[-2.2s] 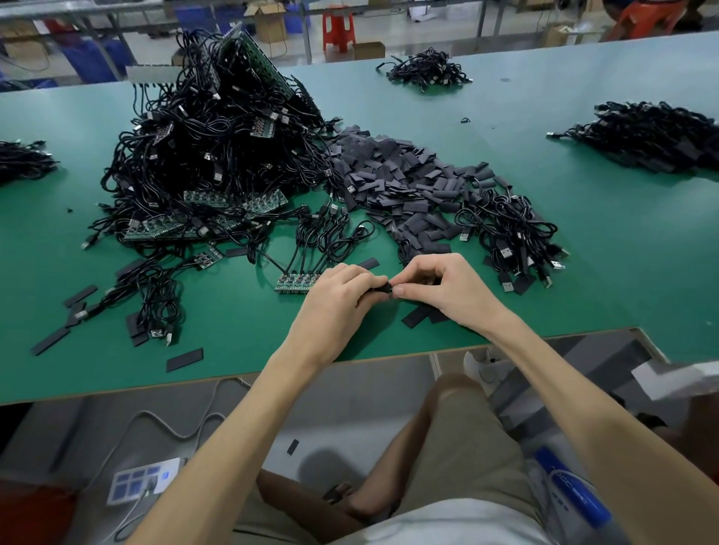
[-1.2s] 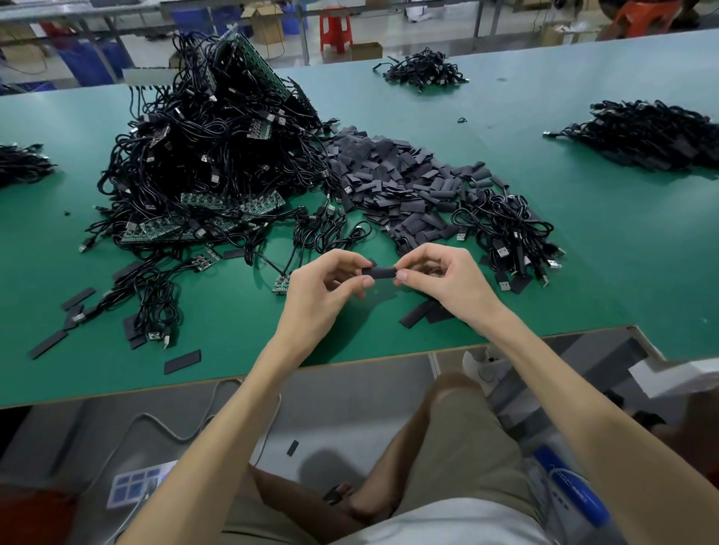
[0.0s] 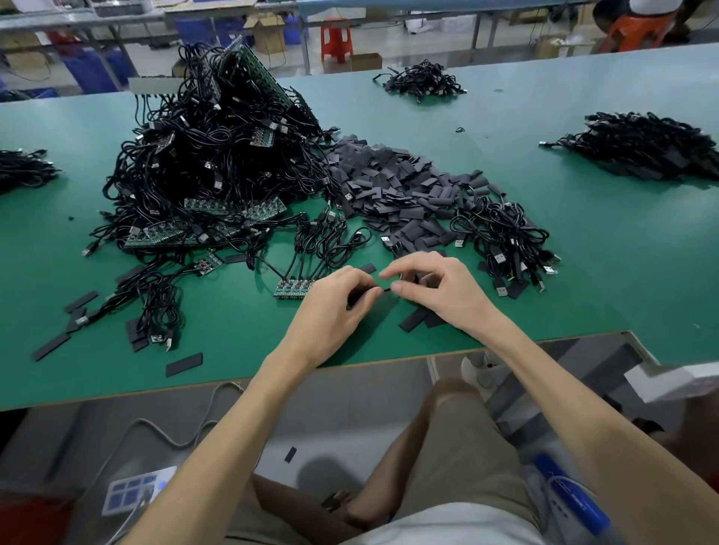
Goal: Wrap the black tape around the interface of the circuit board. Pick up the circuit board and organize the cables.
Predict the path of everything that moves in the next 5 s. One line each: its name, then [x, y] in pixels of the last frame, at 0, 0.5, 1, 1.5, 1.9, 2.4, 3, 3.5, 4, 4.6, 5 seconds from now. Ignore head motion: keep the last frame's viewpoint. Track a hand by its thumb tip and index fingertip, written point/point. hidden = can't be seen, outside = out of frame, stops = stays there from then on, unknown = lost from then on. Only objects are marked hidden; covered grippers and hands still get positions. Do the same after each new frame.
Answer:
black USB cable with small circuit board: [402, 249] [396, 252] [387, 250] [393, 258] [487, 218] hidden hidden hidden hidden hidden hidden
flat black tape sleeve: [358, 293] [356, 293] [415, 330] [437, 319] hidden hidden hidden hidden hidden hidden hidden
green circuit board strip with cables: [294, 289] [294, 289] [294, 289] [294, 289] [294, 289] [294, 289] [342, 284] [364, 280] [377, 275] [375, 280] [375, 281]
left hand: [378, 290]/[376, 289] [379, 289]/[376, 289] [373, 271]/[379, 278] [378, 248]/[383, 271] [471, 197]/[467, 220] [372, 247]/[393, 240] [362, 299]/[346, 266] [353, 274]/[348, 283] [374, 279]/[371, 275] [380, 285]/[373, 283] [378, 287]/[370, 285]
right hand: [394, 288]/[386, 277] [400, 263]/[388, 270] [397, 279]/[396, 270] [414, 251]/[415, 254] [398, 271]/[401, 276] [400, 273]/[399, 273] [397, 274]/[396, 275] [393, 291]/[385, 267] [390, 285]/[390, 281] [391, 288]/[401, 290] [391, 289]/[403, 291]

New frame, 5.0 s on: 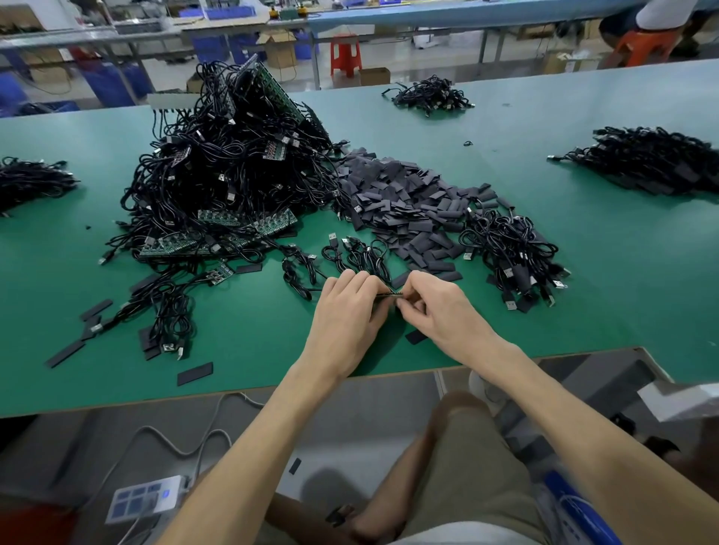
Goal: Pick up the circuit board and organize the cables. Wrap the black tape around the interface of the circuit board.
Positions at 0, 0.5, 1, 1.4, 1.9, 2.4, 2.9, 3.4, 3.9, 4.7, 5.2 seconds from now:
green circuit board strip with cables: [384, 294] [385, 295] [383, 297] [385, 296] [374, 289] [328, 293] [287, 297] [302, 297] stops
black USB cable with small circuit board: hidden hidden hidden hidden [371, 255] [391, 258] [419, 300] [422, 301] [422, 306] [426, 322] [426, 322]
left hand: [387, 299]/[379, 297] [387, 300]/[377, 299] [385, 300]/[375, 301] [384, 299]/[375, 300] [381, 290]/[372, 290] [332, 314]/[356, 283] [320, 308]/[323, 284] [399, 275]/[392, 263] [396, 259]/[395, 266] [408, 285]/[413, 273] [407, 289]/[415, 272]
right hand: [400, 301]/[412, 304] [399, 301]/[409, 305] [399, 300]/[409, 304] [400, 299]/[409, 304] [404, 280]/[407, 285] [471, 249]/[461, 251] [481, 247]/[470, 252] [452, 260]/[442, 249] [448, 261]/[439, 254] [420, 277]/[414, 268] [422, 274]/[414, 270]

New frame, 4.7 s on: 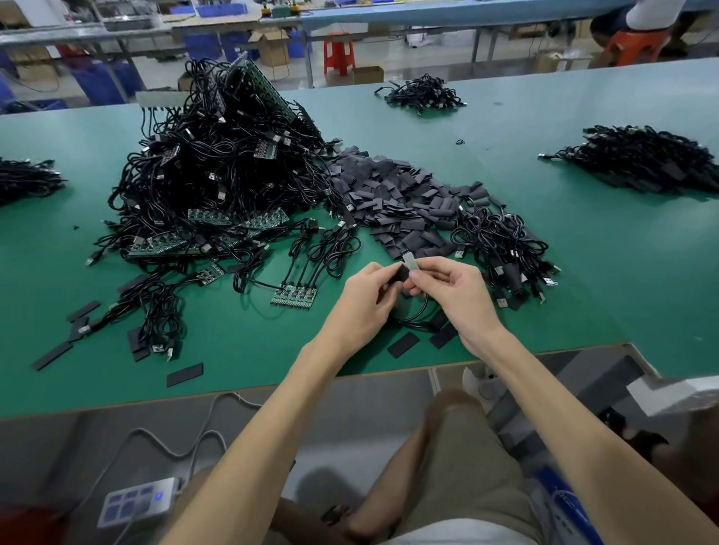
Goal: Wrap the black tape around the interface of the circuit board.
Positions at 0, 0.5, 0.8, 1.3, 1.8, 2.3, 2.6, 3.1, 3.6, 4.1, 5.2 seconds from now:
black USB cable with small circuit board: [418, 320] [418, 320] [417, 320] [414, 324] [414, 326] [414, 327] [414, 328] [412, 330] [412, 334] [410, 348] [408, 348]
left hand: [399, 283]/[405, 271] [399, 287]/[407, 271] [391, 277]/[397, 276] [384, 271]/[387, 262] [391, 275]/[385, 260] [394, 275]/[390, 263] [377, 292]/[390, 263] [372, 295]/[397, 257] [392, 277]/[398, 267] [383, 266]/[386, 274] [382, 269]/[388, 264]
right hand: [412, 275]/[406, 267] [413, 272]/[406, 268] [415, 270]/[404, 265] [409, 268]/[401, 263] [407, 267]/[399, 268] [408, 267]/[397, 267] [404, 268]/[393, 267] [406, 279]/[398, 282] [415, 267]/[414, 277] [401, 276]/[404, 289] [399, 288]/[395, 289]

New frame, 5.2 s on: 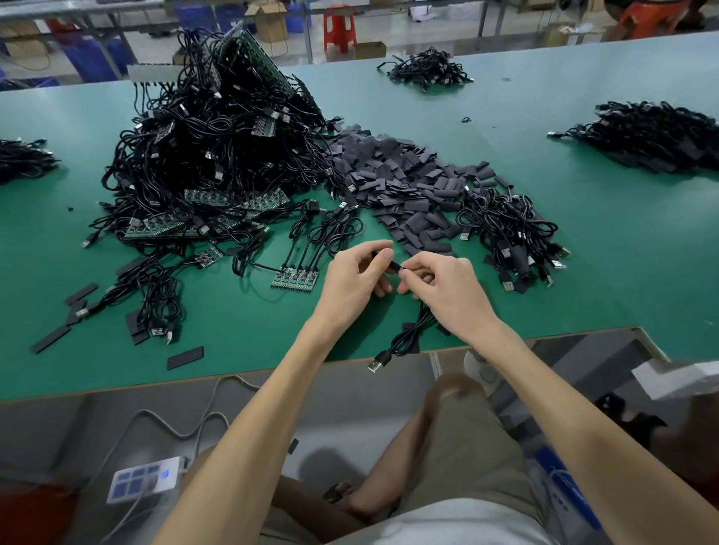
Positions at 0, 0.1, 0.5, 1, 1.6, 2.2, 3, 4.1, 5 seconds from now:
green circuit board strip with cables: [294, 279] [294, 279] [294, 279] [294, 279] [294, 279] [294, 279] [294, 279] [294, 279] [301, 262]
black USB cable with small circuit board: [411, 331] [412, 332] [411, 333] [412, 332] [415, 332] [416, 331] [417, 307] [420, 255] hidden
flat black tape sleeve: [392, 265] [393, 263] [393, 264] [394, 266] [396, 267] [394, 265] [378, 223] hidden hidden
left hand: [385, 252]/[391, 246] [381, 248]/[392, 243] [386, 248]/[391, 257] [390, 253]/[395, 259] [392, 256]/[394, 255] [390, 260]/[393, 255] [381, 247]/[376, 238] [417, 245]/[416, 256] [337, 237]/[337, 227]
right hand: [402, 271]/[398, 272] [404, 270]/[401, 273] [403, 270]/[407, 273] [402, 271]/[408, 274] [399, 274]/[411, 270] [395, 276]/[409, 264] [401, 268]/[400, 274] [443, 231]/[425, 241] [419, 249]/[413, 252]

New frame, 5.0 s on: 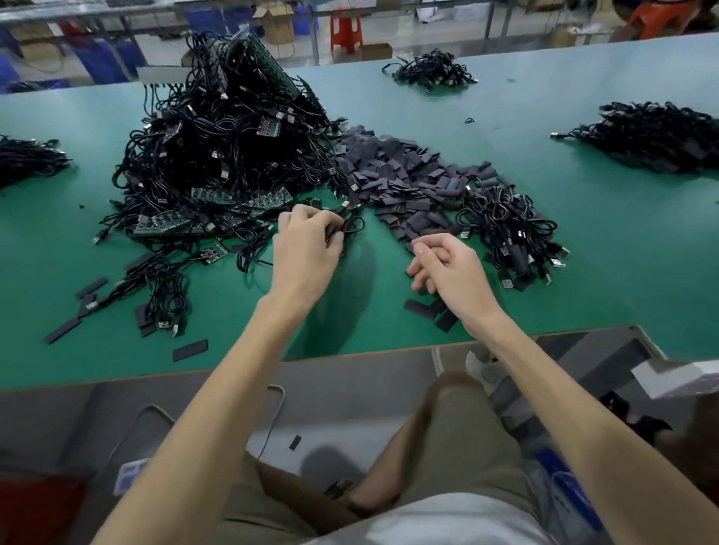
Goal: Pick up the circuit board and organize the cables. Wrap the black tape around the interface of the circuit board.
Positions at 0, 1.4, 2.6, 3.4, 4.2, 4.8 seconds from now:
green circuit board strip with cables: [303, 258] [378, 269] [319, 270] [316, 276] stops
black USB cable with small circuit board: hidden [375, 234] [411, 236] [394, 238] stops
flat black tape sleeve: hidden hidden [418, 269] [401, 277] [387, 270] [387, 264]
left hand: [338, 235]/[339, 224] [378, 271]/[375, 265] [365, 265]/[361, 251] [390, 271]/[384, 276] [390, 276]/[383, 260] [377, 273]/[373, 270]
right hand: [418, 246]/[413, 249] [392, 276]/[394, 271] [454, 234]/[450, 234] [413, 257]/[401, 251] [399, 266]/[398, 276] [402, 259]/[395, 265]

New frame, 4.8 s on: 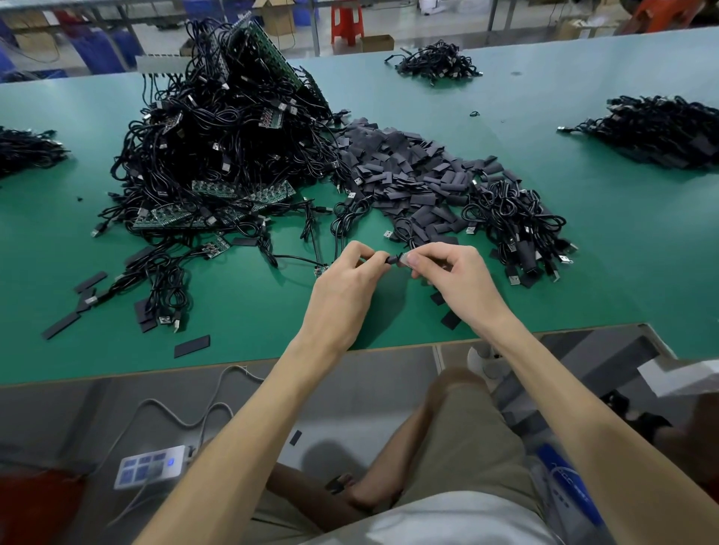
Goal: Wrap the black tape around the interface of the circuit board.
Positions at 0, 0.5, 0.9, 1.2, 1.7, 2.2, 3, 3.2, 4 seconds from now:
black USB cable with small circuit board: [406, 234] [410, 236] [412, 235] [411, 233] [414, 235] [415, 235] [417, 238] [418, 237] [422, 234]
flat black tape sleeve: [392, 260] [392, 270] [391, 267] [394, 266] [395, 269] [391, 267] [394, 275] [394, 275] [387, 268]
right hand: [408, 255]/[401, 260] [399, 272]/[396, 276] [404, 266]/[397, 262] [405, 271]/[401, 262] [400, 275]/[401, 267] [410, 272]/[401, 262] [405, 274]/[404, 271] [405, 277]/[404, 272] [407, 272]/[404, 265]

